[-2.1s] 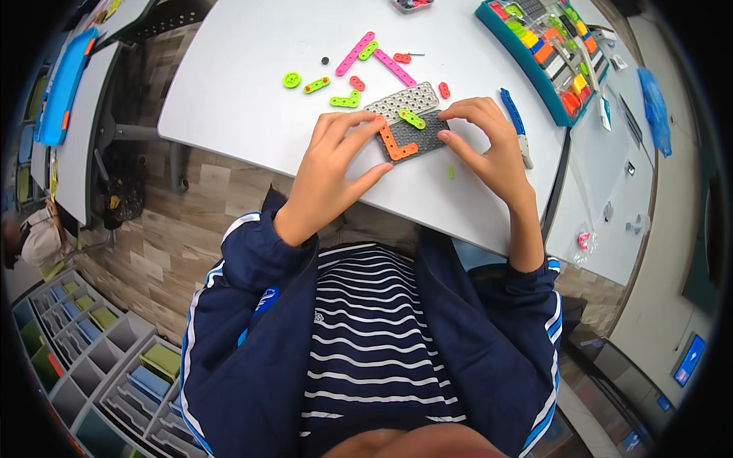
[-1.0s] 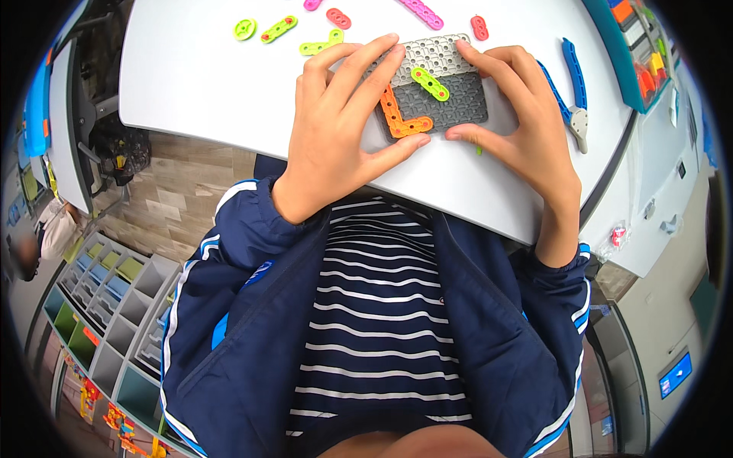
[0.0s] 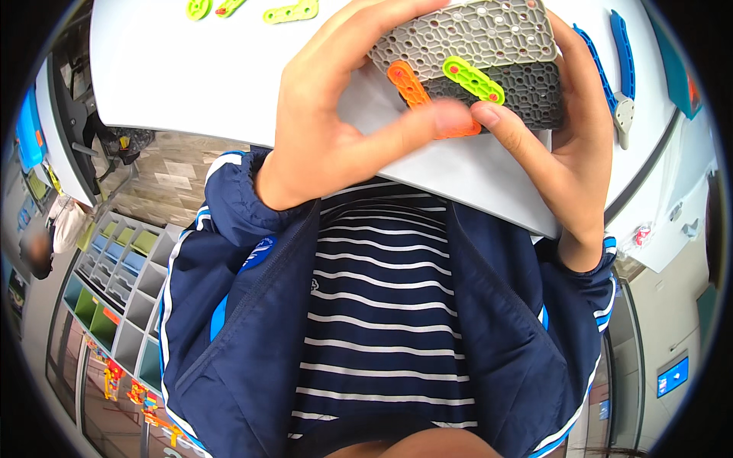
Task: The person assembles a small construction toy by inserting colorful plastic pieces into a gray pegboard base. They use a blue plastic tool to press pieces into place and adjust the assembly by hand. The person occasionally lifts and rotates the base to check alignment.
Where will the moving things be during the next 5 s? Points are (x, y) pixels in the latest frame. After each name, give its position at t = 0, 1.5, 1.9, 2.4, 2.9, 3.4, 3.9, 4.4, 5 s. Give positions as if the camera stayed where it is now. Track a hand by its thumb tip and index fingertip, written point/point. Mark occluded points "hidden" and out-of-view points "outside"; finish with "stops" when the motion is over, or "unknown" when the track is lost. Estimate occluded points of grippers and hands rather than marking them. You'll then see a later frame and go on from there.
gray pegboard base assembly: (472, 66) (471, 80) (465, 72) (468, 49) (450, 27) (450, 27) (450, 27) (459, 25) (427, 66)
tiny green pin: (503, 135) (503, 135) (503, 135) (503, 135) (503, 135) (503, 135) (503, 135) (503, 135) (524, 98)
left hand: (449, 123)/outside (440, 104)/(434, 51) (447, 97)/(456, 68) (457, 69)/(459, 39) unknown
right hand: (476, 113)/(518, 5) (486, 133)/(512, 71) (488, 120)/(504, 71) (522, 88)/(557, 18) unknown

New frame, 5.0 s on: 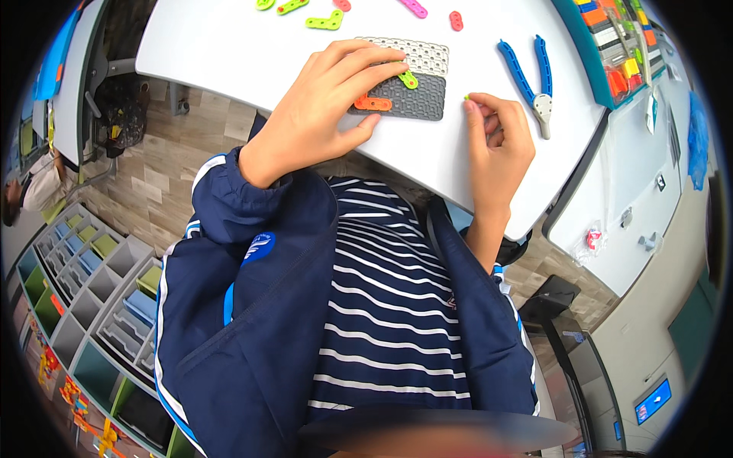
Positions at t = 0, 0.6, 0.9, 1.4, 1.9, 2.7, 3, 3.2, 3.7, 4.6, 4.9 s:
gray pegboard base assembly: (401, 79) (404, 80) (401, 81) (394, 80) (389, 78) (389, 78) (389, 78) (389, 78) (400, 85) (403, 88) (412, 96)
green link with red pins: (292, 6) (292, 6) (292, 6) (292, 6) (292, 6) (307, 5) (419, 124) (443, 92) (428, 93) (434, 103) (429, 103)
left hand: (366, 113)/(407, 66) (364, 109)/(375, 60) (361, 108)/(372, 59) (348, 106)/(369, 57) (306, 63)/(311, 18) (293, 22)/(293, 4) (388, 136)/(403, 108) (379, 109)/(392, 50) (399, 121)/(403, 53) (402, 115)/(409, 54) (404, 104)/(417, 50)
right hand: (469, 107)/(475, 99) (415, 92)/(418, 70) (421, 92)/(415, 71) (462, 88)/(458, 72) (455, 91)/(457, 76) (459, 95)/(470, 76) (414, 131)/(424, 101) (442, 97)/(446, 77) (434, 94)/(431, 78) (440, 102)/(436, 92) (438, 101)/(433, 90)

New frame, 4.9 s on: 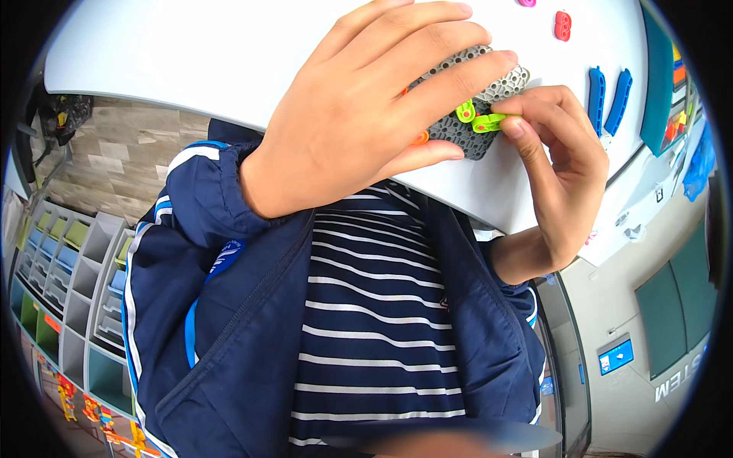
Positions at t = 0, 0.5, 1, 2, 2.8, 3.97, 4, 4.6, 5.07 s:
gray pegboard base assembly: (467, 101) (467, 102) (470, 103) (423, 132) (412, 177) (419, 201) (418, 200) (433, 196) (436, 207)
green link with red pins: (491, 121) (495, 113) (485, 119) (469, 175) (448, 214) (417, 217) (417, 216) (420, 213) (421, 223)
left hand: (446, 100)/(496, 42) (465, 93)/(519, 31) (481, 130)/(500, 47) (423, 178)/(427, 78) (422, 213)/(412, 127) (420, 246)/(429, 151) (421, 246)/(430, 152) (423, 249)/(441, 159) (425, 255)/(448, 177)
right hand: (503, 121)/(501, 105) (499, 110)/(525, 80) (484, 123)/(533, 81) (423, 170)/(490, 111) (403, 209)/(467, 158) (386, 212)/(428, 191) (384, 213)/(427, 191) (386, 213)/(431, 189) (391, 222)/(429, 199)

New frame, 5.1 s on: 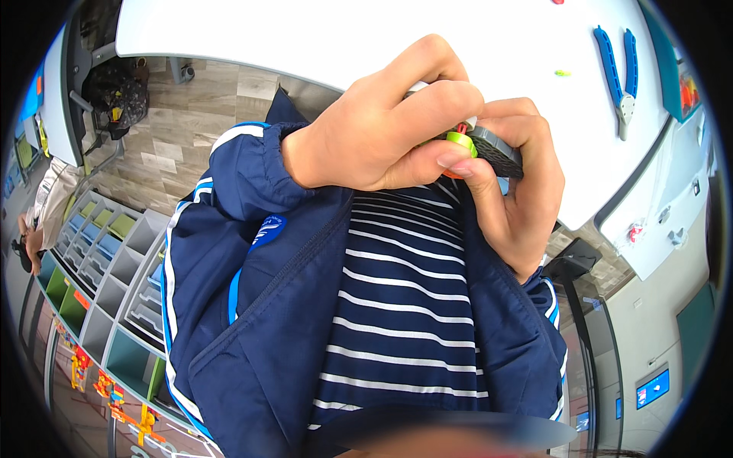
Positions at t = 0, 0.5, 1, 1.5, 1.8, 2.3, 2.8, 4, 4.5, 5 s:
gray pegboard base assembly: (474, 135) (475, 131) (478, 133) (482, 122) (480, 77) (447, 47) (448, 43) (451, 52) stops
green link with red pins: (462, 143) (461, 138) (464, 137) (473, 107) (515, 64) (493, 49) (491, 48) (492, 58) stops
green L-shaped piece: outside outside outside outside outside outside outside (442, 20) outside outside
left hand: (468, 176)/(481, 106) (468, 166)/(474, 107) (471, 171)/(477, 110) (471, 127)/(491, 95) (482, 46)/(486, 14) (437, 29)/outside (428, 95)/(453, 50) (417, 34)/outside outside unknown
right hand: (436, 159)/(469, 133) (437, 150)/(469, 131) (438, 147)/(470, 129) (446, 127)/(480, 108) (514, 88)/(524, 56) (534, 84)/(540, 74) (538, 52)/(549, 27) (512, 62)/(519, 34) (509, 66)/(522, 29) (531, 54)/(538, 31)

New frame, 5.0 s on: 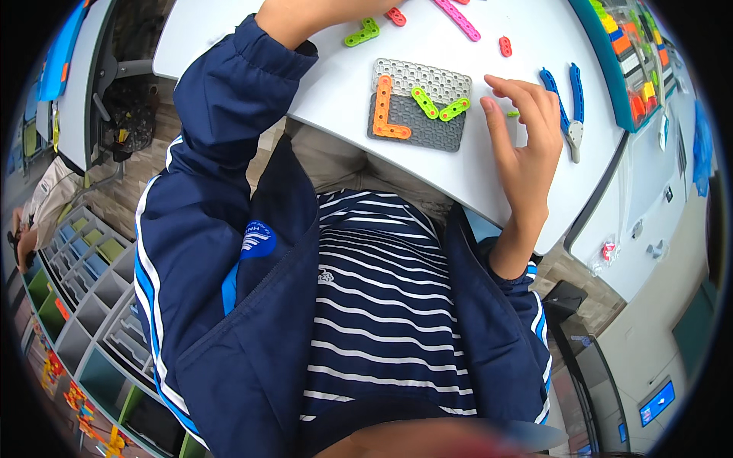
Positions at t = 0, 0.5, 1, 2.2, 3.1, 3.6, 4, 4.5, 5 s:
green link with red pins: (455, 109) (455, 109) (455, 109) (448, 117) (451, 119) (453, 119) (451, 113) (455, 96) (458, 65)
short plain green link: (418, 6) (424, 46) (430, 100) (428, 139) (426, 143) (494, 116) stops
blue plastic pliers tool: (569, 112) (569, 112) (569, 112) (569, 112) (569, 112) (569, 112) (571, 113) (538, 143) (480, 160)
left hand: outside outside (424, 115)/(416, 94) (410, 150)/(435, 80) (403, 156)/(411, 51) (395, 151)/(409, 59) (412, 140)/(413, 67) (418, 116)/(417, 87) (406, 94)/(416, 74)
right hand: (485, 102)/(490, 82) (489, 102)/(492, 82) (492, 103)/(496, 86) (430, 162)/(432, 142) (425, 164)/(444, 127) (500, 133)/(522, 108) (556, 113)/(586, 101) (499, 150)/(561, 115) (455, 166)/(471, 149)

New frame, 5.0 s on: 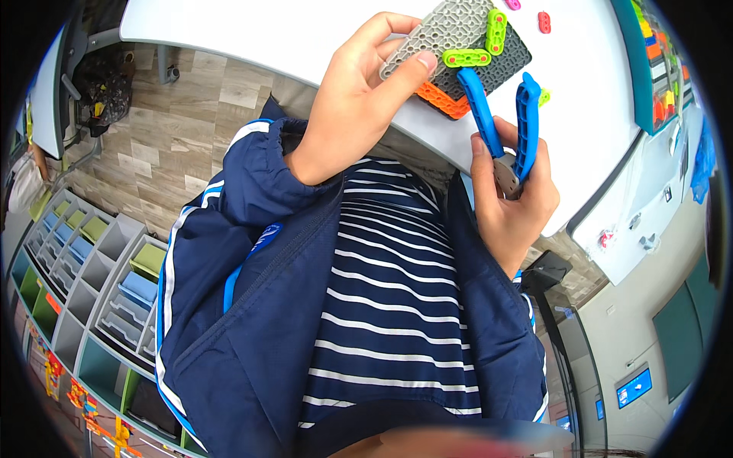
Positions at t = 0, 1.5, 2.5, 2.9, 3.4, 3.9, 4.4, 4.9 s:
gray pegboard base assembly: (458, 57) (466, 53) (451, 71) (443, 82) (438, 86) (440, 77) (454, 81) (447, 87)
green link with red pins: (496, 32) (483, 28) (481, 74) (478, 95) (477, 98) (468, 67) (483, 71) (493, 76)
blue plastic pliers tool: (505, 140) (477, 144) (487, 174) (479, 192) (503, 186) (581, 130) (585, 103) (585, 103)
left hand: (436, 57)/(444, 34) (445, 47)/(462, 42) (461, 88)/(464, 66) (456, 107)/(453, 80) (444, 110)/(445, 83) (448, 72)/(440, 64) (474, 58)/(472, 62) (479, 69)/(473, 70)
right hand: (476, 142)/(497, 127) (492, 126)/(471, 169) (506, 160)/(478, 191) (496, 178)/(474, 209) (523, 164)/(509, 214) (595, 122)/(576, 138) (512, 109)/(523, 107) (470, 86)/(497, 106)

